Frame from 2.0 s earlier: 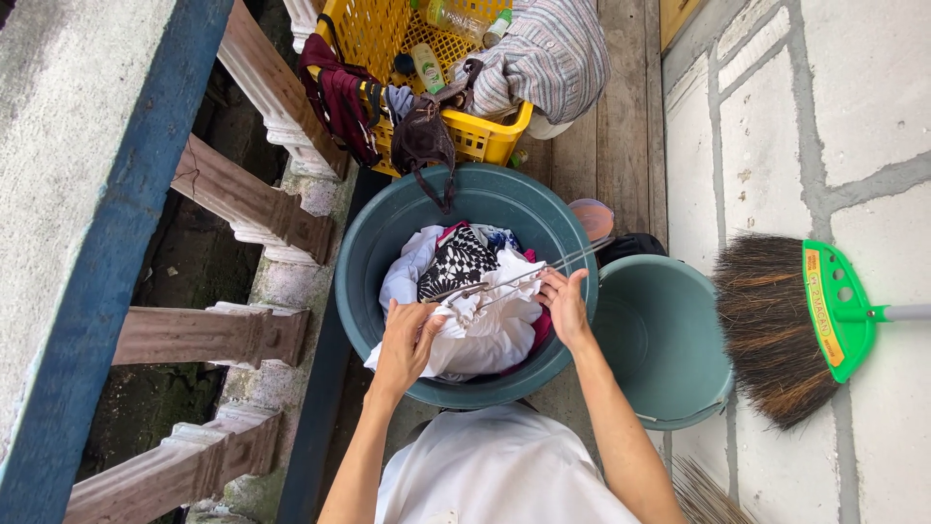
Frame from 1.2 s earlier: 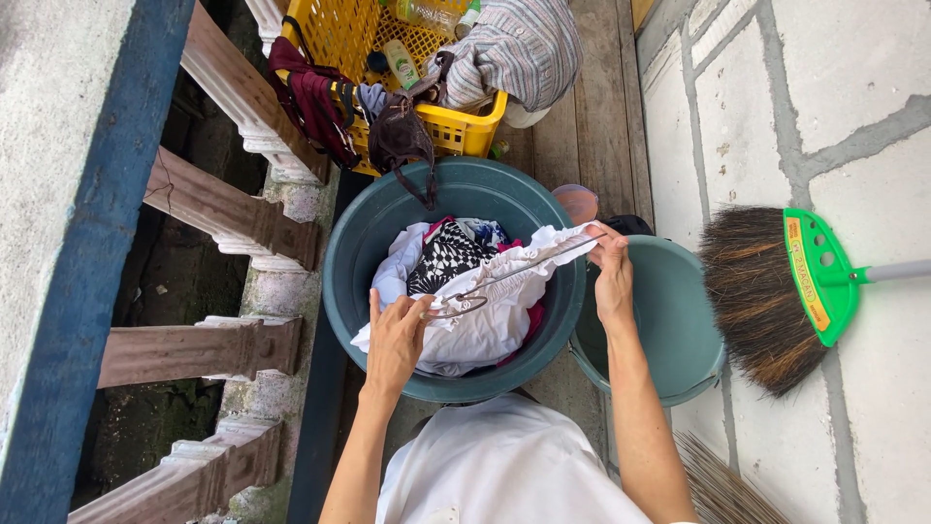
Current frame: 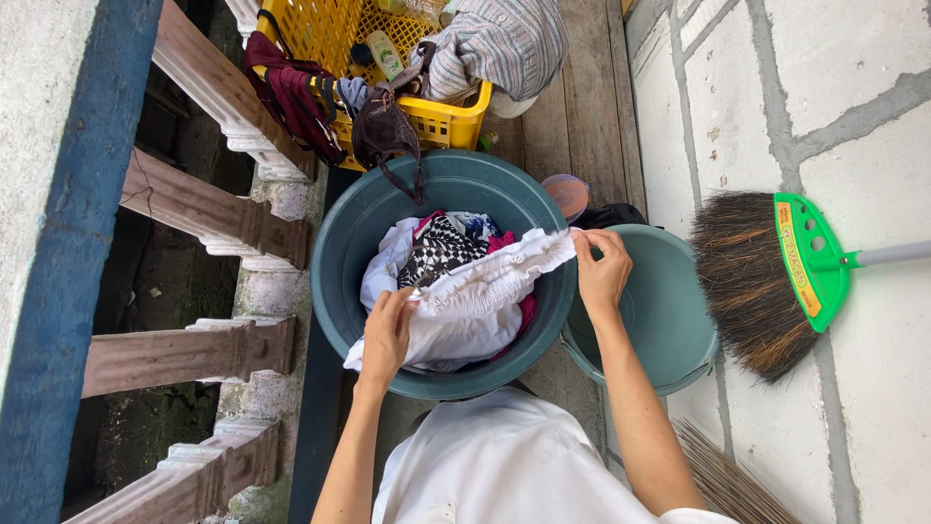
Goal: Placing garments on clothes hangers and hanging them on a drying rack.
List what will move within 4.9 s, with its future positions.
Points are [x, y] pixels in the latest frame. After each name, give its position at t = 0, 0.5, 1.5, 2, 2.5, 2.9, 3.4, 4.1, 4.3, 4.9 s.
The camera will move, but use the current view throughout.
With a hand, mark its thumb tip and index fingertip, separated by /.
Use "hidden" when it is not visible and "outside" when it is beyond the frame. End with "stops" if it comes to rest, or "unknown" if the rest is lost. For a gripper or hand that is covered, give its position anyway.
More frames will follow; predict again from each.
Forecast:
white garment with elastic waistband: [468, 303] [466, 301] [464, 301] [465, 300] [467, 298] [462, 300] [457, 310] stops
wire clothes hanger: [487, 268] [477, 258] [479, 278] [484, 286] [490, 293] [487, 295] [474, 285] [471, 279] [470, 277] [466, 268]
left hand: [416, 302]/[419, 291] [416, 300]/[420, 288] [410, 314]/[430, 298] [428, 318]/[442, 293] [431, 321]/[445, 302] [430, 325]/[445, 304] [419, 314]/[430, 299] [410, 314]/[421, 300] [410, 311]/[420, 292] [406, 308]/[416, 288]
right hand: [574, 233]/[579, 237] [578, 232]/[572, 232] [590, 220]/[565, 221] [565, 236]/[576, 235] [563, 257]/[566, 249] [544, 273]/[559, 250] [508, 269]/[542, 271] [462, 282]/[477, 282] [471, 290]/[472, 277] [520, 258]/[515, 256]

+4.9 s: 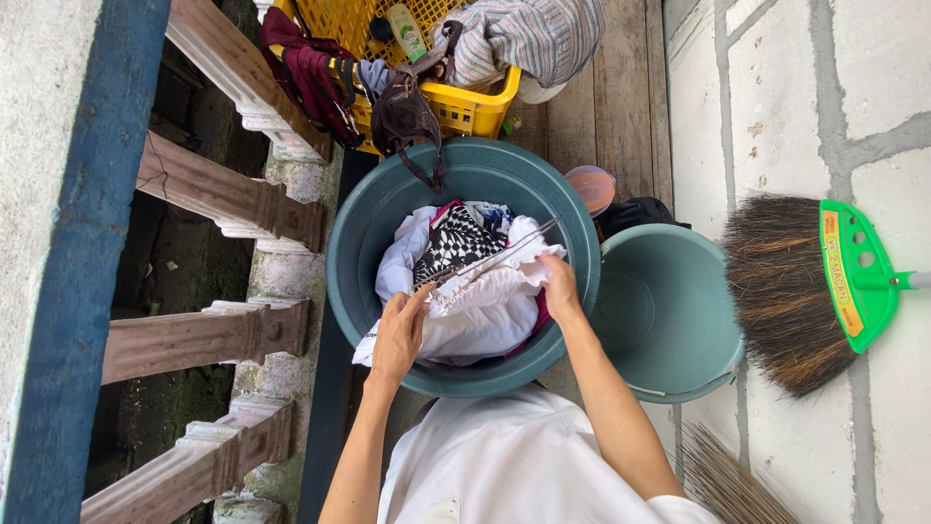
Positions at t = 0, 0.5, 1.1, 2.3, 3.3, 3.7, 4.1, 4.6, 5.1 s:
white garment with elastic waistband: [474, 306] [484, 300] [491, 298] [481, 318] [441, 287] [436, 290] [413, 307] [372, 350] [316, 399]
wire clothes hanger: [487, 265] [499, 286] [495, 281] [487, 289] [448, 272] [421, 298] [349, 308] [302, 379] [243, 486]
left hand: [424, 304]/[435, 284] [427, 317]/[437, 314] [449, 312]/[458, 296] [395, 305]/[393, 292] [483, 375]/[438, 323] [439, 364]/[434, 358] [406, 373]/[394, 379] [379, 428]/[371, 432] [342, 501]/[331, 507]
right hand: [541, 253]/[536, 249] [613, 215]/[574, 240] [552, 250]/[567, 240] [522, 301]/[544, 305] [447, 314]/[444, 306] [427, 330]/[417, 308] [479, 279]/[480, 270] [417, 311]/[414, 294] [382, 358]/[381, 332]

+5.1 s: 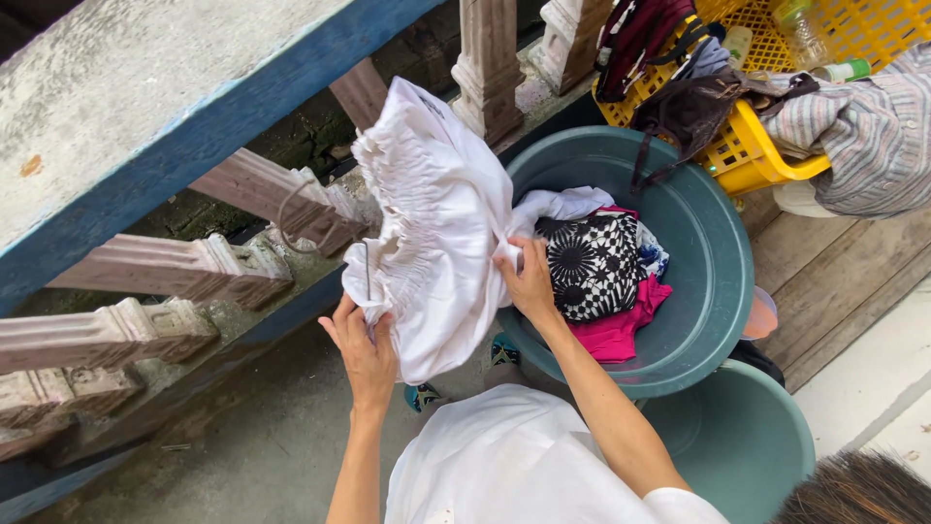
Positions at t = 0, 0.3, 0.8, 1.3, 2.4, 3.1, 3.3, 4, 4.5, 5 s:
white garment with elastic waistband: [433, 233] [374, 246] [264, 314] [160, 425] outside outside outside outside outside outside
wire clothes hanger: [349, 233] [285, 250] [187, 335] [98, 438] outside outside outside outside outside outside
left hand: [393, 312]/[379, 308] [331, 333]/[319, 333] [238, 412]/[234, 410] [164, 503]/[166, 497] outside outside outside outside outside outside
right hand: [494, 256]/[507, 239] [434, 263]/[448, 242] [282, 355]/[284, 320] [209, 425]/[206, 391] outside outside outside outside outside outside

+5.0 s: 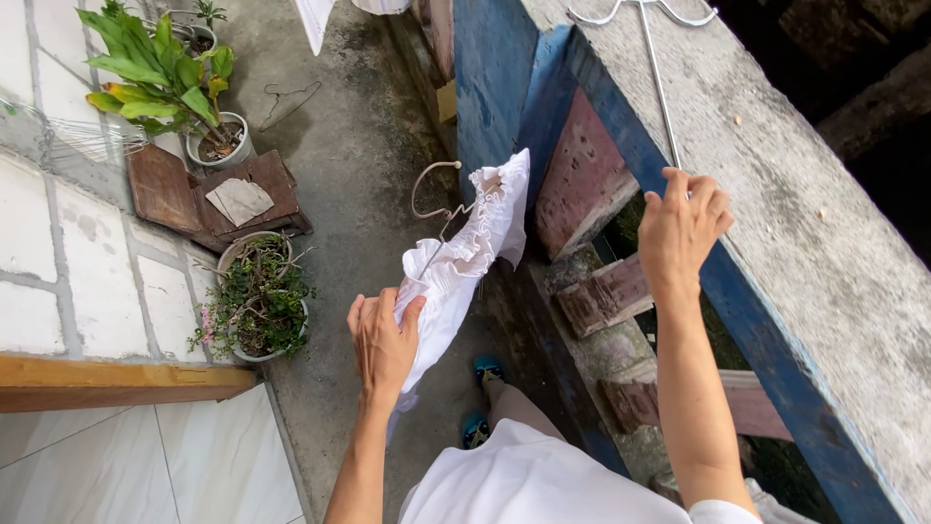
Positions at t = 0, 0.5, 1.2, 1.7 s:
white garment with elastic waistband: [454, 269] [463, 209] [451, 160] [418, 155]
wire clothes hanger: [448, 223] [458, 155] [437, 100] [392, 91]
metal rod with forked hook: [659, 80] [656, 72] [529, 94] [495, 165]
left hand: [423, 299]/[404, 301] [427, 230]/[409, 233] [401, 166]/[388, 172] [362, 151]/[347, 161]
right hand: [648, 196]/[666, 175] [680, 164]/[682, 165] [568, 192]/[564, 199] [547, 230]/[544, 238]

